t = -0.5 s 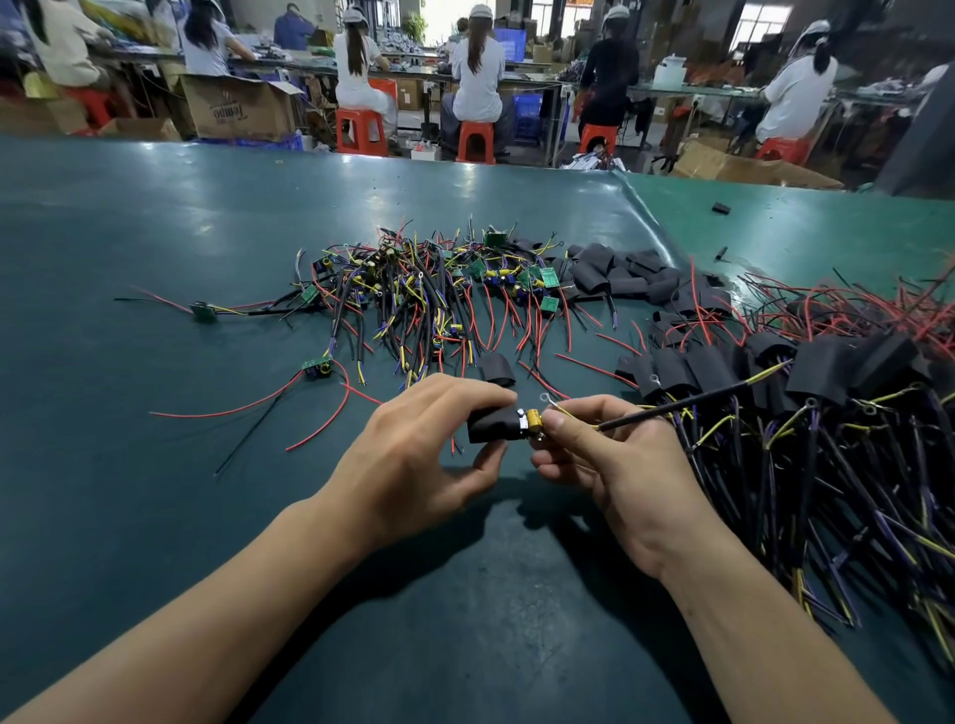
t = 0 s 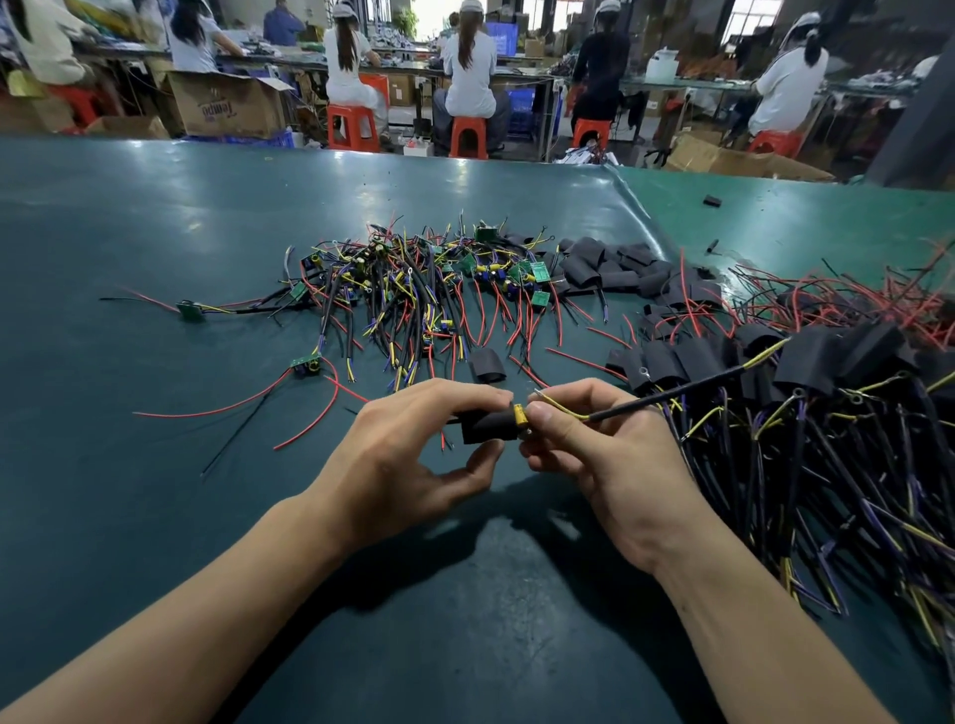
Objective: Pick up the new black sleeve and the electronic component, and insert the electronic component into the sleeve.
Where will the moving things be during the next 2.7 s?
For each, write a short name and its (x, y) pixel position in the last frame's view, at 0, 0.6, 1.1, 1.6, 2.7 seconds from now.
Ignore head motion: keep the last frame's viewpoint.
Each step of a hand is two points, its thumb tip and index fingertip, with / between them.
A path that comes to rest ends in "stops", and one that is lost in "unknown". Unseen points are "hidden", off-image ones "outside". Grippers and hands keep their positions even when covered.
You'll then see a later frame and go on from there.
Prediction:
black sleeve: (489, 425) (493, 432) (466, 431) (455, 441) (495, 402)
electronic component with black cable and colored wires: (522, 419) (535, 410) (487, 425) (465, 435) (529, 398)
left hand: (493, 439)/(504, 396) (504, 442)/(518, 401) (484, 442)/(451, 433) (480, 443)/(460, 449) (502, 437)/(474, 313)
right hand: (532, 416)/(535, 409) (521, 415)/(531, 411) (495, 424)/(511, 418) (469, 436)/(487, 431) (521, 407)/(523, 407)

